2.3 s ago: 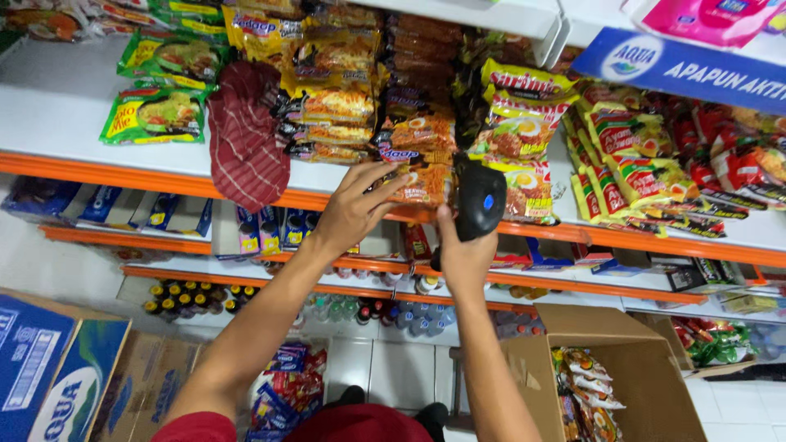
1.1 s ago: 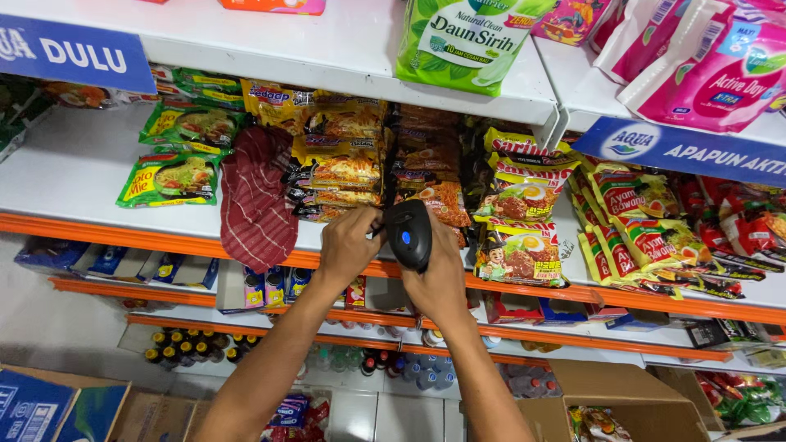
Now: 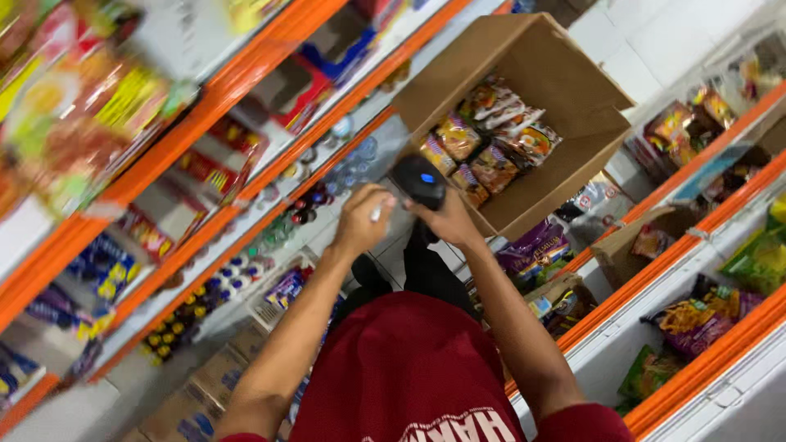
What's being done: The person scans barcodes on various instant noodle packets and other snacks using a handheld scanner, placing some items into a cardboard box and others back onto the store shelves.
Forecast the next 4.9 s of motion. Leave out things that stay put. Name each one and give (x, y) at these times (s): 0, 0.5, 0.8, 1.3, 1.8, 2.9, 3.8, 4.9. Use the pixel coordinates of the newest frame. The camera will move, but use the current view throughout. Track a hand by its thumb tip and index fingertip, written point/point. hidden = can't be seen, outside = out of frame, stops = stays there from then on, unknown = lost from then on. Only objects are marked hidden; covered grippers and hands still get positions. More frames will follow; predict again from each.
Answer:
black handheld barcode scanner: (420, 182) (519, 111) (457, 164) (437, 186) (438, 182) (545, 138) (393, 176) (281, 222)
orange and black Sedaap noodle packet: (469, 185) (469, 185) (469, 185) (457, 199) (463, 198) (497, 164) (285, 221) (119, 310)
left hand: (390, 198)/(388, 193) (438, 196)/(428, 180) (442, 194)/(435, 176) (439, 195)/(438, 174) (437, 196)/(437, 172) (453, 194)/(486, 152) (299, 231)/(323, 211) (211, 273)/(212, 257)
right hand: (407, 205)/(410, 183) (508, 116)/(500, 115) (459, 177)/(447, 155) (449, 200)/(452, 182) (447, 198)/(455, 178) (527, 166)/(521, 135) (373, 215)/(369, 183) (274, 251)/(273, 233)

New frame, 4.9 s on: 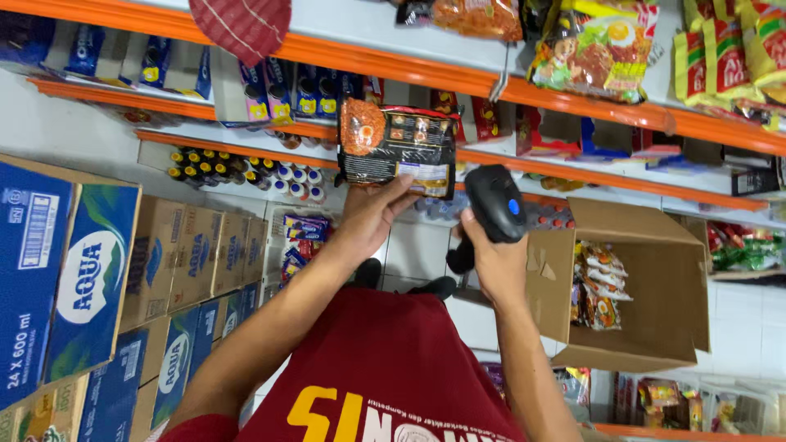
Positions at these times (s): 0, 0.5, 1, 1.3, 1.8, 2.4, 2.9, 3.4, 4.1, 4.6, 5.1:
black handheld barcode scanner: (495, 203) (447, 212) (443, 213) (435, 214) (461, 196) (536, 109) (522, 72) (523, 33) (488, 7) (515, 185) (550, 311)
orange and black Sedaap noodle packet: (397, 147) (378, 122) (381, 122) (377, 123) (373, 118) (437, 93) (446, 41) outside outside outside hidden
left hand: (407, 180)/(410, 169) (383, 155)/(385, 143) (387, 155)/(389, 143) (383, 157)/(387, 146) (386, 154)/(374, 132) (407, 139)/(416, 88) (422, 87)/(434, 33) (429, 6)/outside outside (480, 155)/(483, 143) (529, 297)/(554, 281)
right hand: (466, 213)/(473, 201) (419, 226)/(422, 226) (414, 224)/(417, 228) (406, 225)/(410, 226) (421, 203)/(429, 182) (478, 114)/(511, 87) (470, 91)/(492, 80) (478, 52)/(515, 12) (446, 30)/(459, 11) (482, 197)/(501, 177) (535, 308)/(539, 305)

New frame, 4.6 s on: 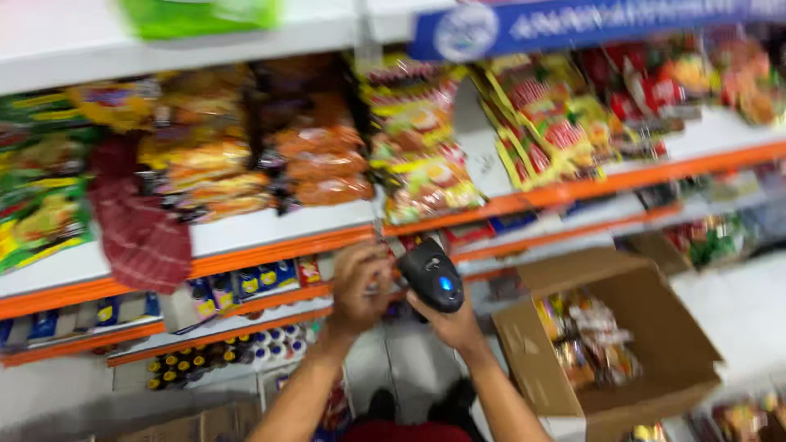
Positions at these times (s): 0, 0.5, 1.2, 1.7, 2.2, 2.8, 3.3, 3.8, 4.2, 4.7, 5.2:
black handheld barcode scanner: (431, 276) (540, 364) (512, 339) (508, 342) (566, 342) (548, 360) (532, 348) (550, 353) (540, 338) (526, 318) (494, 343)
orange and black Sedaap noodle packet: hidden hidden (491, 366) (490, 364) (535, 352) (480, 329) (467, 328) (468, 325) (463, 311) (439, 296) (414, 279)
left hand: (389, 268)/(386, 261) (509, 359)/(522, 335) (506, 378)/(507, 362) (515, 378)/(520, 353) (513, 369)/(548, 342) (469, 340)/(465, 322) (454, 344)/(444, 311) (451, 337)/(457, 332) (462, 331)/(461, 320) (450, 325)/(439, 304) (429, 309)/(405, 290)
right hand: (411, 296)/(419, 275) (524, 367)/(528, 362) (506, 350)/(512, 348) (508, 357)/(516, 347) (556, 356)/(550, 341) (514, 367)/(534, 345) (496, 368)/(508, 352) (512, 363)/(529, 350) (502, 351)/(522, 329) (484, 331)/(506, 311) (472, 356)/(470, 355)

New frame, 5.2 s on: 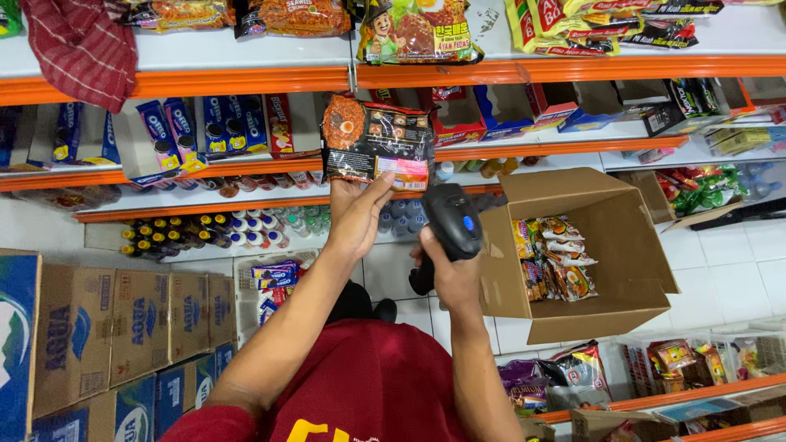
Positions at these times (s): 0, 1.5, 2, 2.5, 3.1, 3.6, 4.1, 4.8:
black handheld barcode scanner: (452, 221) (417, 190) (377, 27) outside outside (424, 201) (514, 278) (441, 281)
orange and black Sedaap noodle packet: (378, 145) (305, 114) (291, 24) outside outside outside hidden hidden
left hand: (389, 177)/(367, 156) (320, 154)/(279, 119) (267, 89)/(259, 47) outside outside (389, 182)/(390, 175) (444, 280)/(470, 259) (446, 285)/(451, 282)
right hand: (426, 231)/(425, 232) (382, 206)/(393, 199) (322, 54)/(356, 12) outside outside (394, 205)/(405, 194) (495, 279)/(498, 275) (445, 290)/(448, 289)

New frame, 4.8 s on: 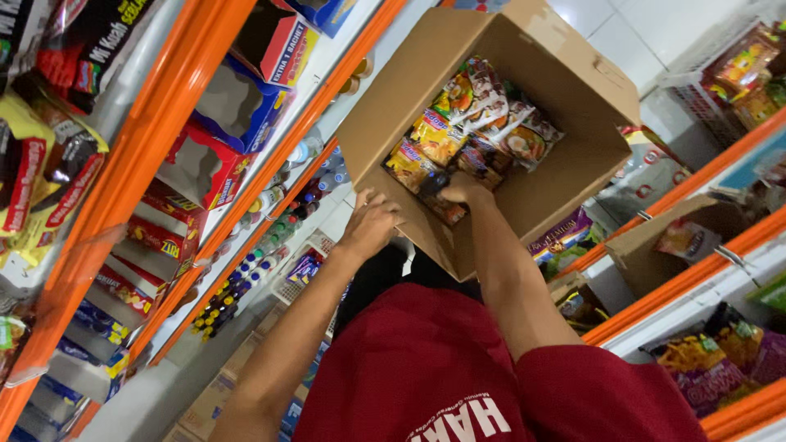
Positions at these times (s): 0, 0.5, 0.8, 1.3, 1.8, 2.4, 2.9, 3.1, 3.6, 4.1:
black handheld barcode scanner: (434, 187) (427, 192) (434, 166) (478, 166) (377, 228) (228, 285) (192, 301) (206, 323) (222, 349) (218, 358)
orange and black Sedaap noodle packet: (447, 206) (445, 212) (444, 199) (400, 216) (253, 281) (128, 347) (105, 359) (96, 349) (101, 347) (99, 353)
left hand: (397, 232)/(404, 223) (389, 228)/(402, 224) (421, 254)/(417, 201) (395, 227)/(385, 190) (281, 273)/(267, 237) (186, 320)/(188, 299) (164, 326)/(167, 304) (155, 321)/(164, 305) (153, 323)/(157, 300) (153, 332)/(157, 308)
right hand: (438, 198)/(450, 185) (439, 205)/(446, 197) (441, 192)/(452, 180) (465, 193)/(456, 164) (346, 253)/(353, 229) (226, 309)/(221, 295) (195, 320)/(188, 307) (206, 342)/(206, 330) (220, 366)/(228, 362) (218, 376)/(226, 371)

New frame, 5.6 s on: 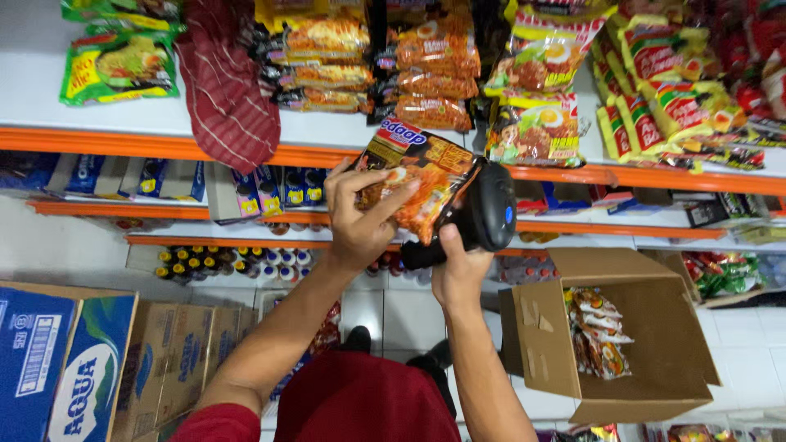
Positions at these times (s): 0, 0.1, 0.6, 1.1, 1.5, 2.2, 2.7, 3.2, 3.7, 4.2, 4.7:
black handheld barcode scanner: (489, 206) (497, 184) (532, 64) (468, 47) (485, 130) (559, 357) (509, 314) (484, 323) (511, 315) (555, 329) (570, 342)
orange and black Sedaap noodle packet: (415, 177) (416, 155) (447, 56) outside (432, 32) hidden hidden hidden hidden hidden hidden
orange and black Sedaap noodle packet: hidden hidden hidden hidden hidden (461, 343) (461, 343) (468, 340) (502, 340) (533, 334) (520, 310)
left hand: (401, 204)/(410, 183) (395, 180)/(423, 165) (404, 70)/(412, 42) (405, 28)/(406, 7) (447, 123)/(448, 106) (485, 337)/(514, 321) (476, 326)/(481, 317) (484, 325)/(486, 320) (499, 340)/(507, 315) (522, 353)/(558, 324) (503, 292)/(503, 298)
right hand: (445, 226)/(469, 194) (460, 204)/(485, 174) (484, 74)/(498, 63) (445, 81)/(486, 15) (448, 151)/(456, 137) (542, 352)/(545, 350) (511, 332)/(511, 326) (483, 336)/(484, 336) (514, 335)/(508, 326) (549, 343)/(534, 331) (548, 348)/(552, 336)

